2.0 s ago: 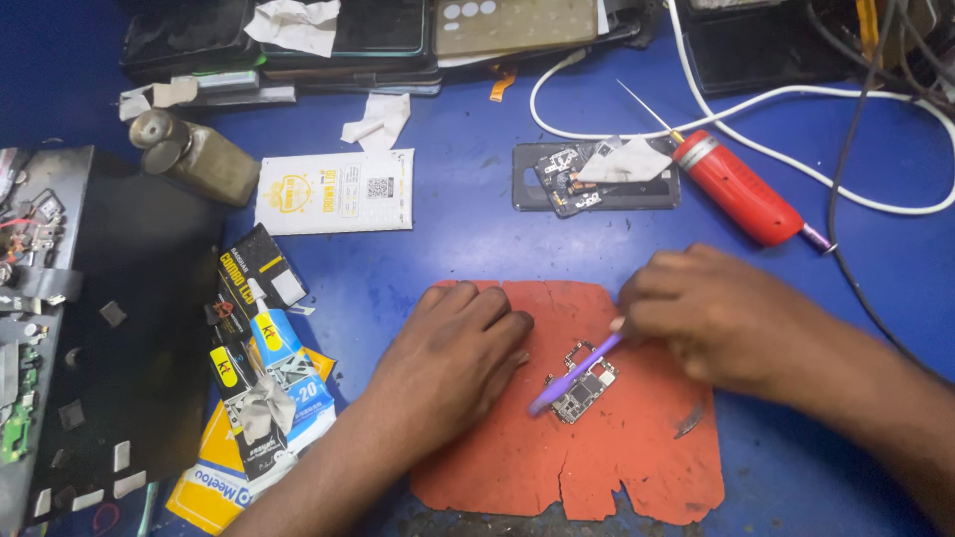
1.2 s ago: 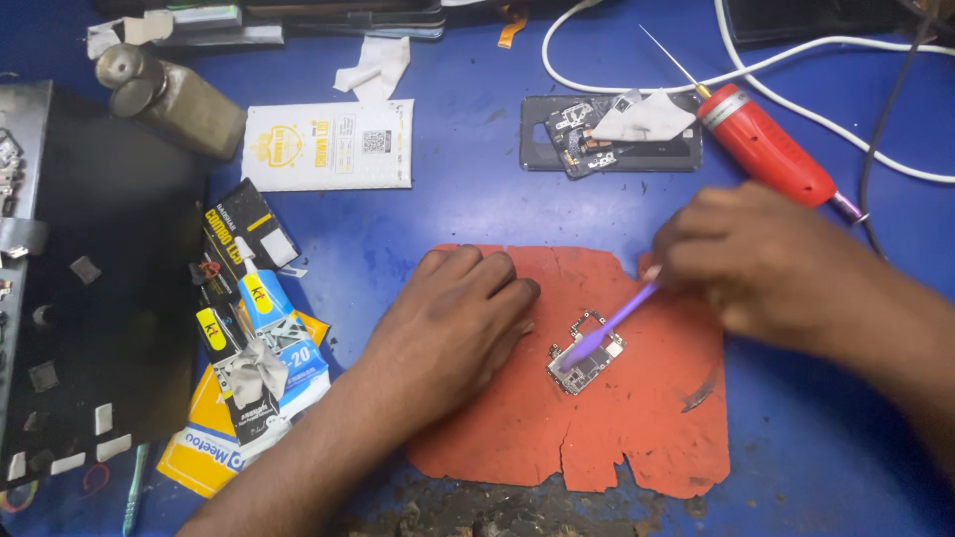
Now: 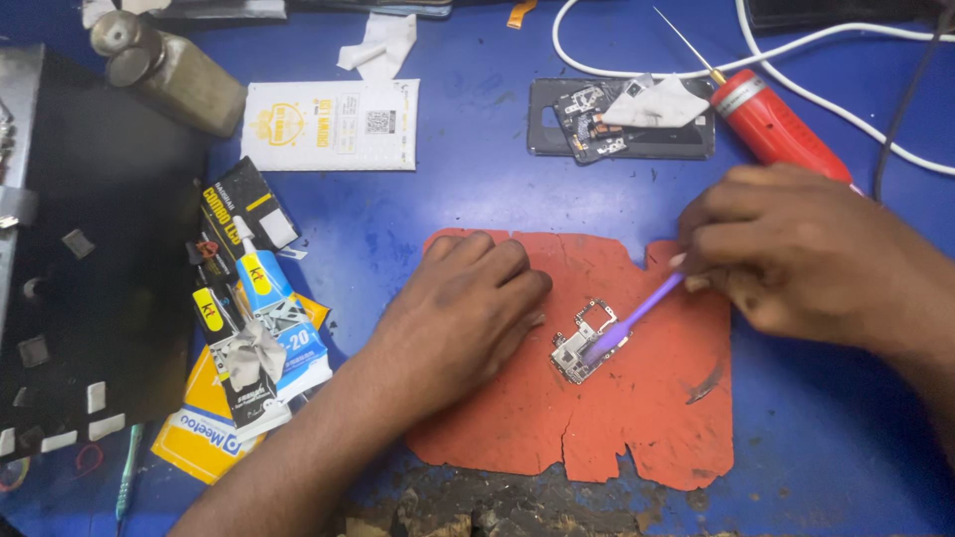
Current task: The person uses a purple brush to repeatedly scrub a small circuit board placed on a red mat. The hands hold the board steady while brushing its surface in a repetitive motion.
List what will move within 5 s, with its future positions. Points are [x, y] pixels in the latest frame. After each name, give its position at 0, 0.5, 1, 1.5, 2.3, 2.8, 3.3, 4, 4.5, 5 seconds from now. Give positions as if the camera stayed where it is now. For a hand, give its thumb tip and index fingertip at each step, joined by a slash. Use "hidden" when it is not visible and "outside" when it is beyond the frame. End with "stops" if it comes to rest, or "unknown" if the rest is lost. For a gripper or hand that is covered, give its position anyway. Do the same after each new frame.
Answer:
purple brush: [639, 313] [607, 347] [631, 312] [621, 348] [669, 245] [627, 309] [593, 337] [606, 290] [583, 326] [591, 325]
small circuit board: [588, 343] [588, 343] [588, 343] [588, 343] [626, 343] [571, 348] stops
left hand: [534, 322]/[533, 299] [535, 325]/[533, 302] [533, 327]/[534, 302] [557, 351]/[586, 292] [592, 346]/[600, 331] [532, 321]/[560, 301] [540, 332]/[562, 310] [549, 330]/[562, 307] [535, 312]/[557, 301] [541, 312]/[559, 303]
right hand: [691, 291]/[681, 274] [651, 305]/[669, 278] [664, 280]/[696, 258] [660, 311]/[684, 282] [720, 211]/[729, 201] [656, 283]/[671, 256] [639, 295]/[653, 275] [630, 268]/[652, 250] [632, 291]/[654, 276] [633, 289]/[650, 271]

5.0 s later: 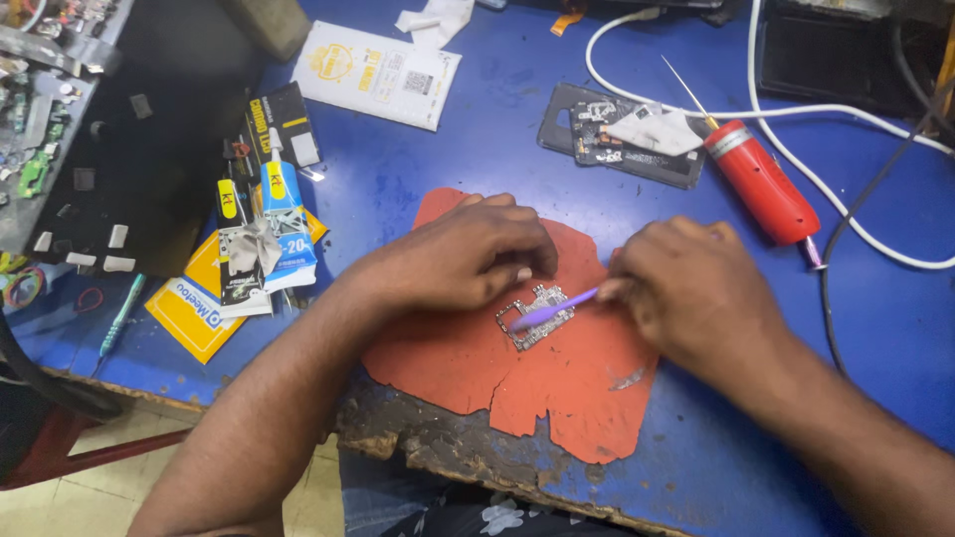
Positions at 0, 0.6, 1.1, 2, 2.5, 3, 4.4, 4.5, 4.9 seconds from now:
purple brush: [563, 306] [562, 318] [591, 290] [591, 290] [571, 277] [544, 307] [604, 276] [579, 291] [558, 311]
left hand: [520, 281]/[539, 277] [519, 278]/[539, 272] [520, 281]/[539, 275] [526, 280]/[543, 278] [496, 276]/[535, 265] [505, 283]/[529, 267] [493, 285]/[533, 276] stops
right hand: [612, 284]/[631, 270] [610, 291]/[631, 275] [621, 275]/[646, 264] [619, 282]/[646, 269] [617, 266]/[628, 249] [609, 284]/[622, 270] [648, 273]/[659, 260] [654, 286]/[630, 264] [640, 288]/[631, 275]

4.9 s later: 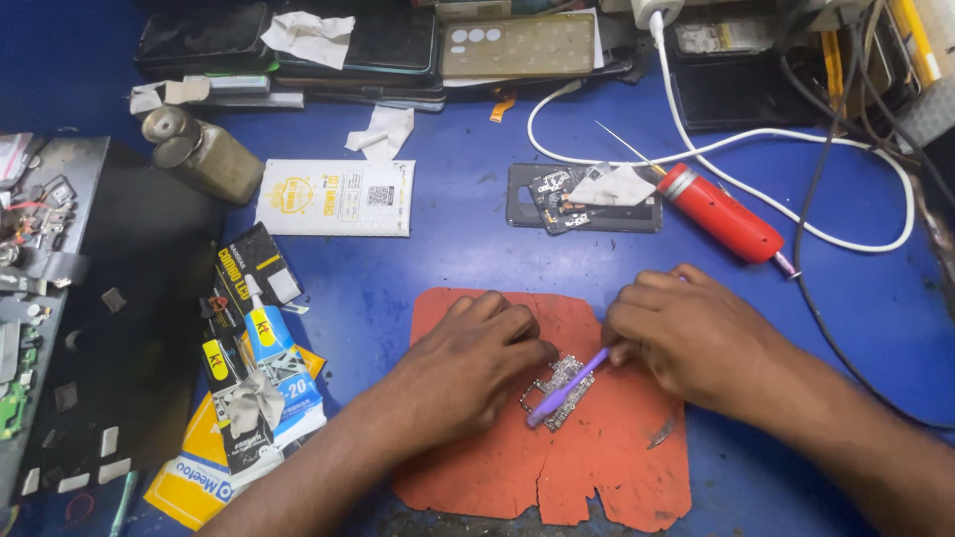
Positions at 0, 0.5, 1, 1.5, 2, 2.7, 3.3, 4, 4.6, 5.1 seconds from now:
purple brush: [575, 382] [605, 334] [591, 372] [614, 333] [610, 353] [628, 323] [601, 352] [611, 336] [590, 357] [611, 329]
small circuit board: [558, 392] [558, 390] [584, 363] [583, 371] [593, 381] [597, 366] [585, 362] stops
left hand: [509, 379]/[547, 361] [524, 378]/[548, 361] [505, 376]/[544, 348] [553, 386]/[565, 333] [558, 424]/[533, 372] [582, 402]/[558, 367] [570, 402]/[546, 370] stops
right hand: [642, 339]/[631, 331] [642, 312]/[646, 302] [648, 340]/[640, 332] [657, 309]/[661, 287] [651, 329]/[652, 309] [669, 299]/[676, 273] [644, 326]/[646, 313] [646, 322]/[651, 306] [656, 329]/[644, 313] [651, 317]/[651, 298]

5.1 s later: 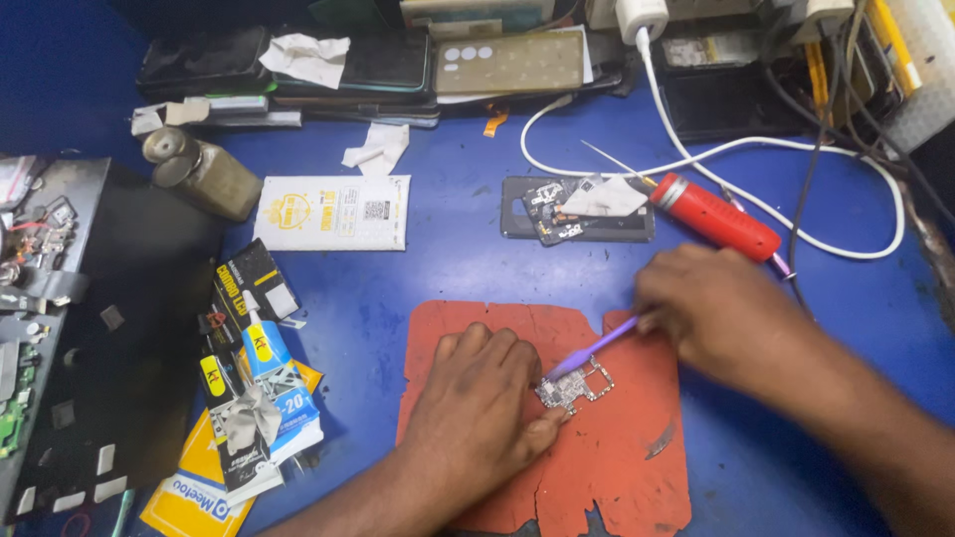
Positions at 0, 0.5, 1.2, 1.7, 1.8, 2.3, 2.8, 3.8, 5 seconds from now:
purple brush: [600, 343] [585, 368] [602, 345] [586, 360] [585, 370] [605, 353] [598, 369] [604, 354] [587, 369]
left hand: [558, 420]/[531, 380] [553, 419]/[528, 380] [554, 417]/[533, 372] [557, 424]/[538, 379] [557, 420]/[532, 375] [510, 398]/[547, 372] [523, 395]/[548, 373] stops
right hand: [640, 331]/[639, 311] [639, 346]/[633, 333] [642, 333]/[642, 313] [645, 333]/[632, 317] [650, 345]/[634, 332] [646, 340]/[649, 319] [646, 349]/[640, 333] [652, 340]/[646, 317] [658, 337]/[638, 325]

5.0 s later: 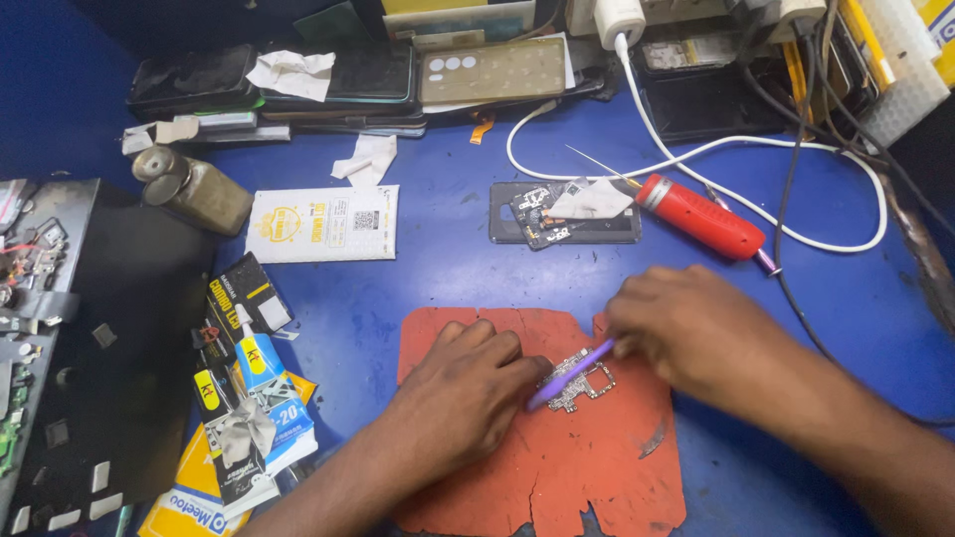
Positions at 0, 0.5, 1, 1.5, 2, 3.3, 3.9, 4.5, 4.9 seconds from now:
purple brush: [577, 370] [607, 344] [574, 374] [604, 343] [578, 374] [587, 365] [581, 367] [603, 345] [579, 368]
right hand: [645, 336]/[626, 325] [633, 334]/[636, 317] [638, 346]/[629, 331] [643, 332]/[639, 315] [644, 343]/[628, 335] [647, 335]/[632, 320] [650, 336]/[627, 324] [651, 320]/[638, 305] [651, 332]/[628, 320]

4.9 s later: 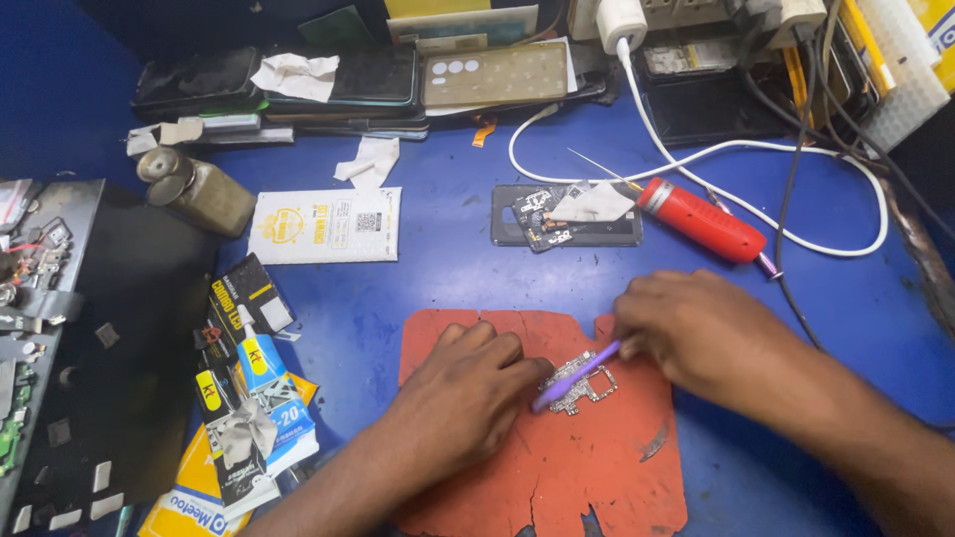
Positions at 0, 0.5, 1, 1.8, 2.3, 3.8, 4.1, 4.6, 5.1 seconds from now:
purple brush: [583, 371] [616, 343] [585, 376] [609, 346] [583, 379] [620, 342] [616, 342] [586, 373] [617, 345]
right hand: [655, 337]/[632, 324] [651, 332]/[649, 315] [649, 341]/[628, 334] [645, 335]/[641, 320] [642, 342]/[627, 334] [650, 332]/[648, 315] [647, 331]/[645, 314] [653, 342]/[636, 329] [647, 336]/[647, 316]

